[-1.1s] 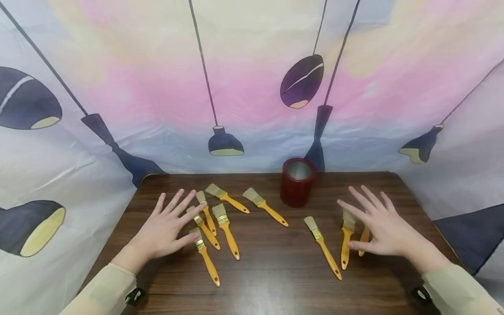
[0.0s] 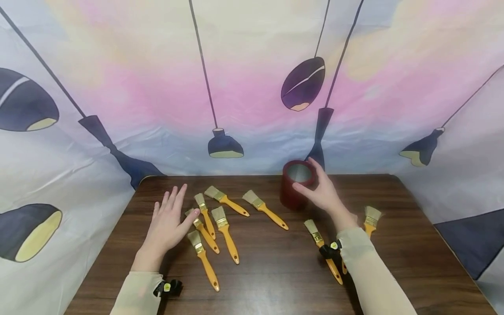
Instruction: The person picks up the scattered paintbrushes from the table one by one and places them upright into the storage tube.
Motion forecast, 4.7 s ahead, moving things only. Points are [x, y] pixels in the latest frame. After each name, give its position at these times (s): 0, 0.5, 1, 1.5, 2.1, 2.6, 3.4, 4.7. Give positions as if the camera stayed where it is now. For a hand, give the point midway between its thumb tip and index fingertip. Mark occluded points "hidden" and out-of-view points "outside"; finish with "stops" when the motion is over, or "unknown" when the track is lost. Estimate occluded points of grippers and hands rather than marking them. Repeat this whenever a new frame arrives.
dark red storage tube: [298, 185] [298, 191] [297, 203] [294, 215] [292, 222] stops
yellow-handled paintbrush: [205, 214] [205, 214] [205, 214] [205, 214] [206, 213] [204, 214] [208, 194] [280, 201]
left hand: [185, 197] [188, 202] [189, 205] [190, 209] [198, 218] [198, 220] [201, 200] [277, 211]
right hand: [296, 170] [294, 179] [294, 194] [291, 207] [288, 215] stops

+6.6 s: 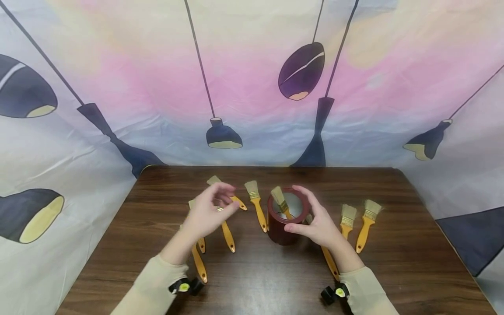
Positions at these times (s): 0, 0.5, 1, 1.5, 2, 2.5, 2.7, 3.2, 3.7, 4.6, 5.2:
yellow-handled paintbrush: [199, 229] [199, 229] [198, 226] [197, 224] [194, 217] [215, 192] [231, 185] [267, 187] [285, 208] [291, 213] [291, 213]
left hand: [230, 199] [191, 224] [189, 228] [191, 227] [188, 219] [210, 198] [225, 191] [262, 192] [271, 205] [272, 207] [241, 198]

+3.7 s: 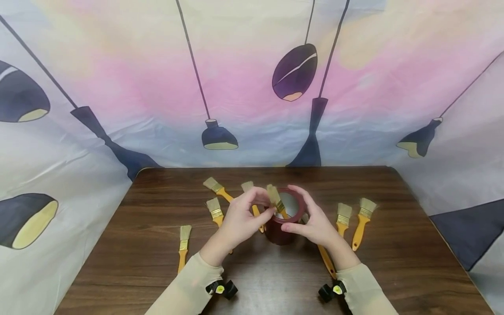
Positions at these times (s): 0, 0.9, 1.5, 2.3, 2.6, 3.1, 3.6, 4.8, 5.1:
yellow-handled paintbrush: [183, 254] [183, 254] [183, 254] [183, 254] [167, 262] [165, 250] [170, 237] [193, 216] [206, 199]
left hand: [267, 205] [267, 207] [237, 198] [178, 238] [176, 251] [171, 247] [170, 236] [187, 219] [200, 202]

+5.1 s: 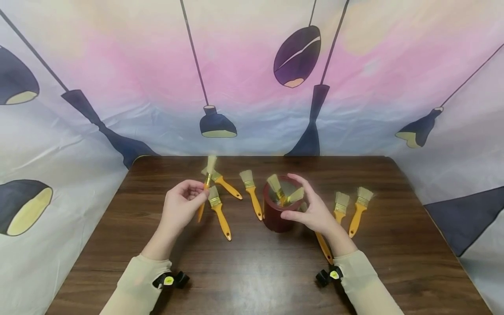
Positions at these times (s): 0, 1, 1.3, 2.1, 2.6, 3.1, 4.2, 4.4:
yellow-handled paintbrush: [206, 187] [257, 174] [267, 182] [275, 195] [276, 200] stops
left hand: [199, 191] [248, 175] [258, 186] [264, 192] [266, 192] [254, 184] [206, 202] [209, 207]

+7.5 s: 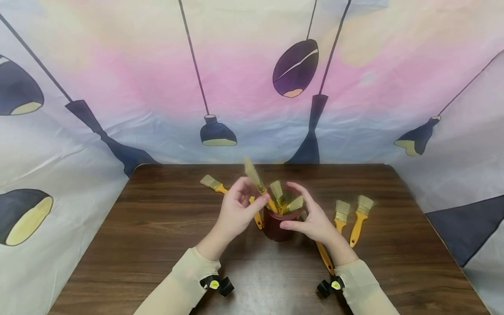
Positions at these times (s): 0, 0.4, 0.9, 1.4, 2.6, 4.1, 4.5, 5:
yellow-handled paintbrush: [265, 192] [268, 200] [282, 212] stops
yellow-handled paintbrush: [222, 189] [222, 189] [222, 189] [222, 189] [223, 190] [219, 197] [220, 190] [224, 169]
left hand: [259, 193] [261, 204] [262, 206] [261, 204] [215, 184] [213, 199] [215, 191] [221, 173]

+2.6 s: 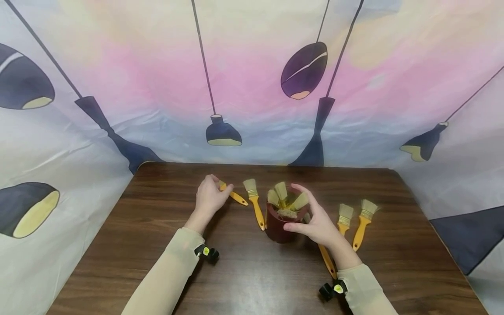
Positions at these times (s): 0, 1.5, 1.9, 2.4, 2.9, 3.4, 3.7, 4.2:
yellow-handled paintbrush: [227, 190] [223, 196] [224, 190] [230, 169] [260, 179] [266, 195] [275, 204] [281, 207]
left hand: [219, 184] [217, 198] [218, 190] [226, 173] [256, 180] [262, 194] [268, 203] [261, 205]

